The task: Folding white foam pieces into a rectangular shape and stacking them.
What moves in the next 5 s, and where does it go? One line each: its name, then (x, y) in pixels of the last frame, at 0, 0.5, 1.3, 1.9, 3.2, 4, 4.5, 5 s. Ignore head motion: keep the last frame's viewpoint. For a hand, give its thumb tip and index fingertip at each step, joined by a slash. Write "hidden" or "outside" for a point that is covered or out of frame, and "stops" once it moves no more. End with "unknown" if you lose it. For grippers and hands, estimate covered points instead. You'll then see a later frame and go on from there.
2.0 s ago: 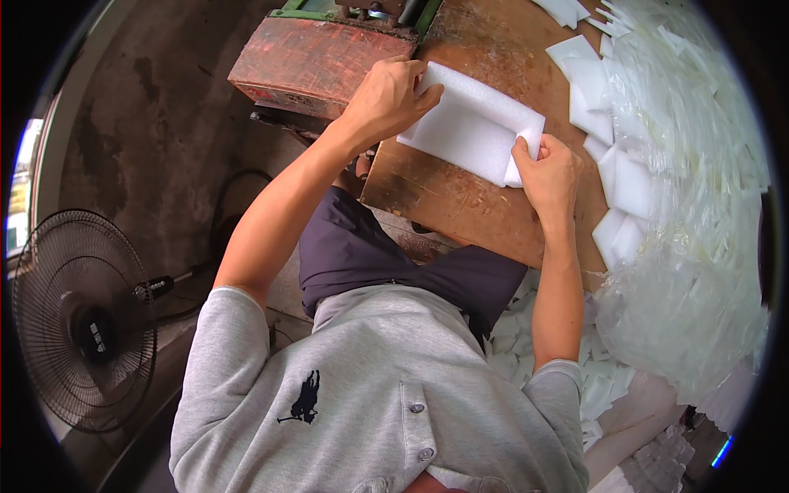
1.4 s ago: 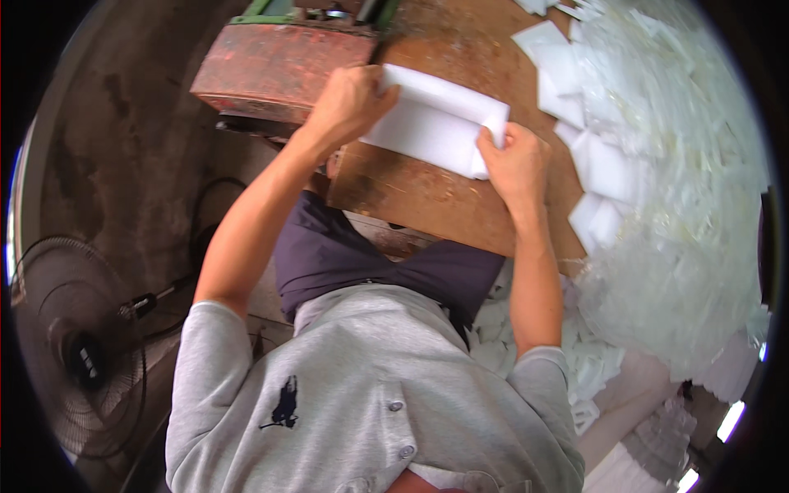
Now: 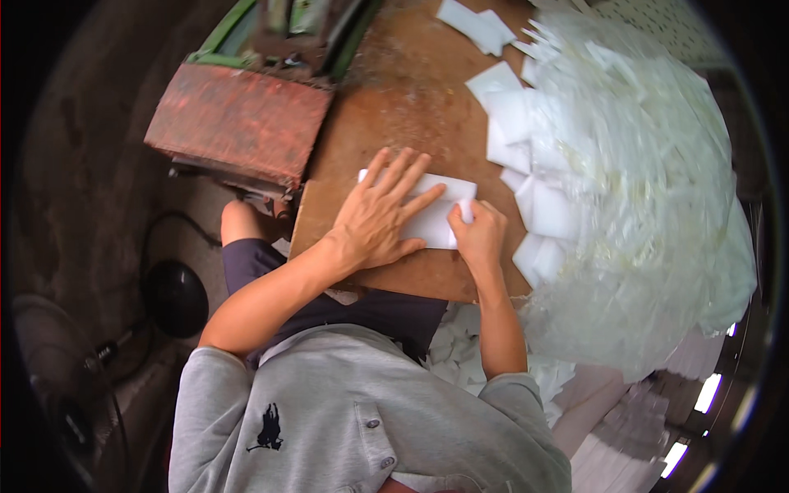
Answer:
white foam tray assembly: (425, 210) (669, 409) hidden hidden hidden hidden hidden hidden
large clear plastic bag of foam pieces: (635, 185) (635, 185) (635, 185) (615, 226) hidden (611, 223) (611, 204) (605, 199)
left hand: (420, 239)/(442, 183) (474, 116)/(461, 83) (419, 120)/(420, 104) (414, 128)/(417, 108) (410, 129)/(414, 110) (421, 131)/(423, 112) (430, 140)/(431, 121) (434, 144)/(439, 124)
right hand: (455, 206)/(463, 211) (642, 381)/(655, 353) (690, 236)/(694, 239) (678, 273)/(674, 282) unknown

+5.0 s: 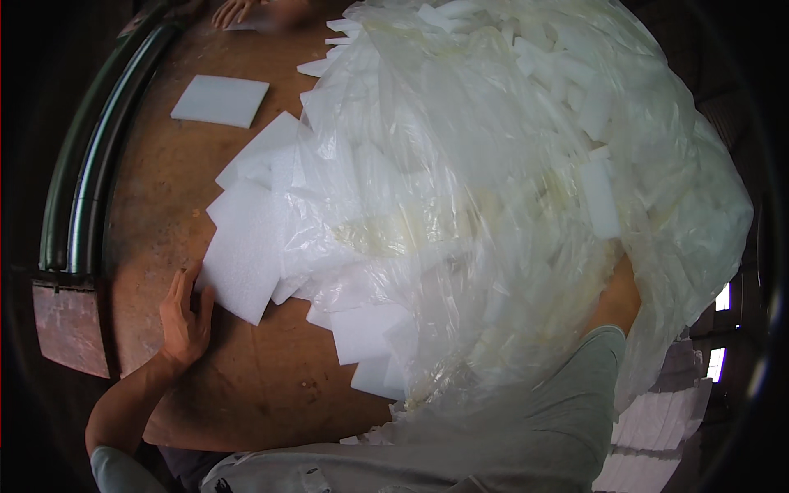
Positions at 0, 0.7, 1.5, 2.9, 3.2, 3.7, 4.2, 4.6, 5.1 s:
large clear plastic bag of foam pieces: (518, 203) (554, 210) (550, 221) (548, 204) stops
flat white foam sheet: (243, 261) (243, 261) (243, 261) (179, 319) (196, 341) (182, 370) (183, 349) (180, 349) (181, 370)
U-shaped white foam frame: hidden hidden hidden (202, 275) (239, 297) (397, 275) (694, 170) (625, 142) (695, 328)
left hand: (203, 287)/(197, 261) (208, 272)/(203, 248) (194, 257)/(191, 235) (160, 286)/(170, 260) (160, 304)/(175, 281) (197, 390)/(181, 353) (183, 367)/(169, 337) (178, 368)/(168, 345) (173, 341)/(141, 287)
right hand: (531, 141)/(530, 131) (595, 148)/(586, 130) (708, 244)/(713, 272) (531, 340)/(583, 301) (272, 361)/(251, 339) (449, 369)/(438, 357) (679, 212)/(674, 231) (623, 193)/(615, 195) (649, 352)/(644, 331)

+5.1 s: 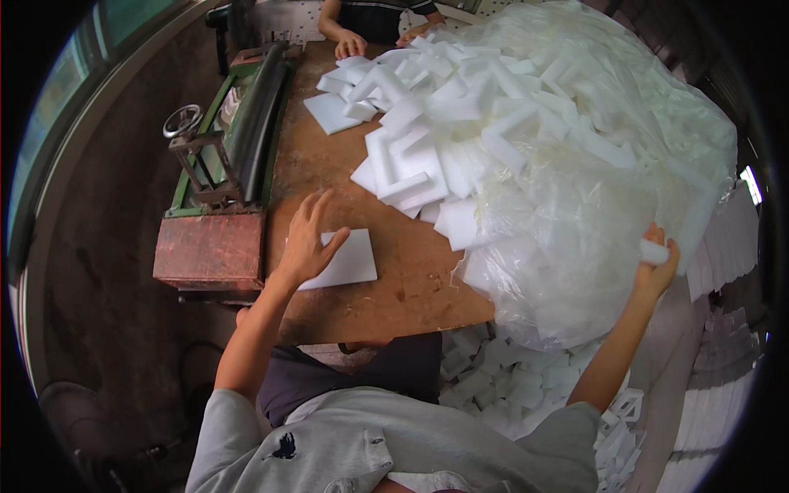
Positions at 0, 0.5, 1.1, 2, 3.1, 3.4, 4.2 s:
flat white foam sheet: (341, 258) (343, 272) (330, 283) stops
U-shaped white foam frame: (693, 203) (458, 240) (318, 257) (262, 254) (212, 166) (275, 161) (341, 236)
left hand: (344, 231)/(327, 193) (345, 299)/(332, 255) (278, 295)/(268, 282) (222, 293)/(217, 292) (183, 173)/(182, 162) (212, 167)/(214, 158) (286, 246)/(275, 235)
right hand: (671, 239)/(665, 234) (483, 283)/(476, 283) (367, 262)/(375, 227) (379, 232)/(370, 206) (302, 179)/(306, 170) (281, 160)/(294, 164) (375, 256)/(387, 260)

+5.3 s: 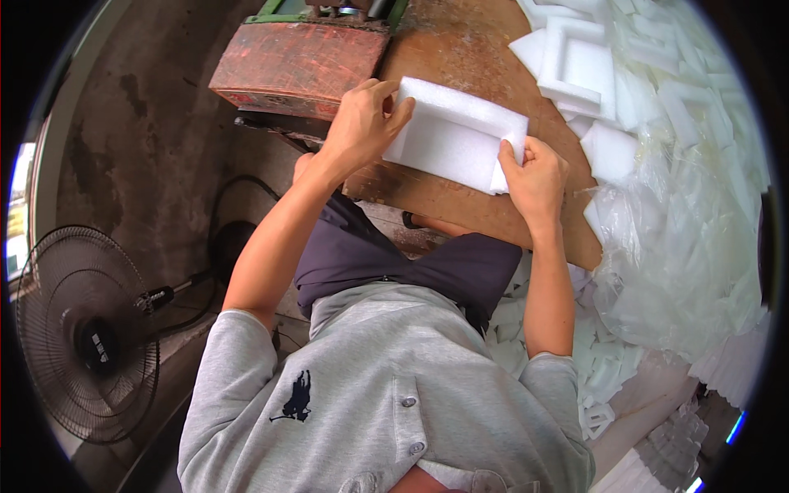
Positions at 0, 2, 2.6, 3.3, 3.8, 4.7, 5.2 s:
flat white foam sheet: (446, 148) (718, 403) hidden hidden hidden hidden hidden
U-shaped white foam frame: (462, 107) (728, 394) hidden hidden hidden hidden hidden
U-shaped white foam frame: (552, 59) (552, 59) (470, 72) (327, 86) outside outside (475, 84)
flat white foam sheet: (587, 71) (587, 71) (583, 74) (437, 125) (442, 126) (452, 134) (452, 134)
left hand: (408, 102)/(393, 88) (534, 111)/(538, 67) (433, 118)/(416, 102) (264, 111)/(256, 105) outside/(219, 2) outside (426, 78)/(406, 58)
right hand: (503, 143)/(515, 154) (677, 331)/(687, 296) (576, 100)/(572, 110) (455, 160)/(468, 113) (458, 124)/(463, 87) (480, 10)/(493, 18) (517, 125)/(527, 121)

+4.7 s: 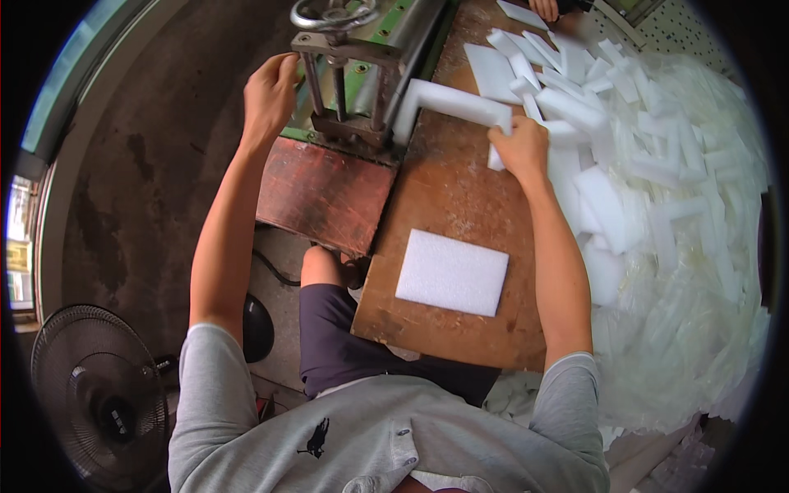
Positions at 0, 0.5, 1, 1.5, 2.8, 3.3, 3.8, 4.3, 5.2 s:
U-shaped white foam frame: (459, 104) (479, 238) (469, 244) (463, 243) (480, 248) hidden hidden hidden hidden
flat white foam sheet: (451, 272) (451, 272) (450, 273) (446, 273) (485, 280) hidden hidden hidden hidden
flat white foam sheet: (565, 179) (565, 179) (565, 179) (565, 179) (565, 179) (565, 179) (539, 233) (480, 311) (445, 281)
U-shaped white foam frame: hidden hidden hidden hidden hidden (679, 217) (673, 211) (527, 282) (265, 63)
left hand: (295, 61)/(298, 63) (434, 235)/(416, 208) (420, 237)/(409, 219) (413, 235)/(402, 217) (476, 288)/(498, 247) (514, 205)/(535, 157) (489, 231)/(515, 202) (459, 309)/(441, 236) (228, 84)/(223, 84)
right hand: (490, 127)/(501, 134) (513, 265)/(523, 257) (504, 268)/(514, 265) (497, 267)/(508, 266) (513, 265)/(526, 270) (671, 411)/(683, 390) (647, 241)/(662, 227) (565, 341)/(542, 309) (456, 277)/(459, 244)

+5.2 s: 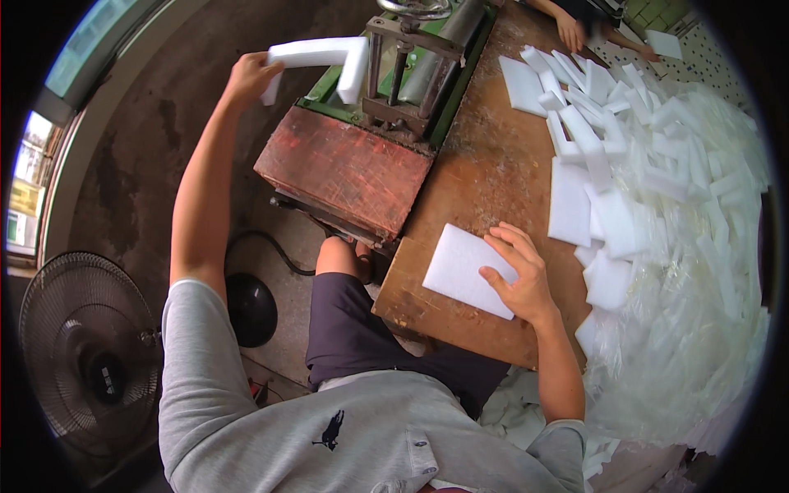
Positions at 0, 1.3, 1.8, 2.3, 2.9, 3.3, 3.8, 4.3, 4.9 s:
flat white foam sheet: (471, 270) (487, 280) (474, 283) (474, 282) (498, 289) (509, 294) hidden hidden hidden
U-shaped white foam frame: (317, 51) (514, 239) (500, 247) (495, 246) (509, 254) (522, 264) hidden hidden hidden
U-shaped white foam frame: hidden hidden hidden hidden hidden hidden hidden (548, 134) (374, 121)
U-shaped white foam frame: hidden hidden hidden hidden hidden hidden hidden (574, 169) (495, 218)
flat white foam sheet: (614, 222) (614, 222) (614, 222) (614, 222) (614, 222) (614, 222) (614, 222) (609, 224) (458, 306)
left hand: (280, 63)/(273, 64) (474, 223)/(462, 202) (459, 229)/(441, 220) (452, 227)/(442, 214) (533, 360)/(555, 336) (504, 309)/(525, 256) (575, 183)/(587, 136) (536, 185)/(522, 150) (344, 199)/(310, 183)
right hand: (480, 269)/(486, 238) (537, 272)/(544, 273) (523, 276)/(537, 290) (518, 275)/(528, 283) (536, 289)/(544, 297) (537, 285)/(544, 292) (660, 378)/(664, 344) (604, 252)/(610, 246) (495, 332)/(496, 324)

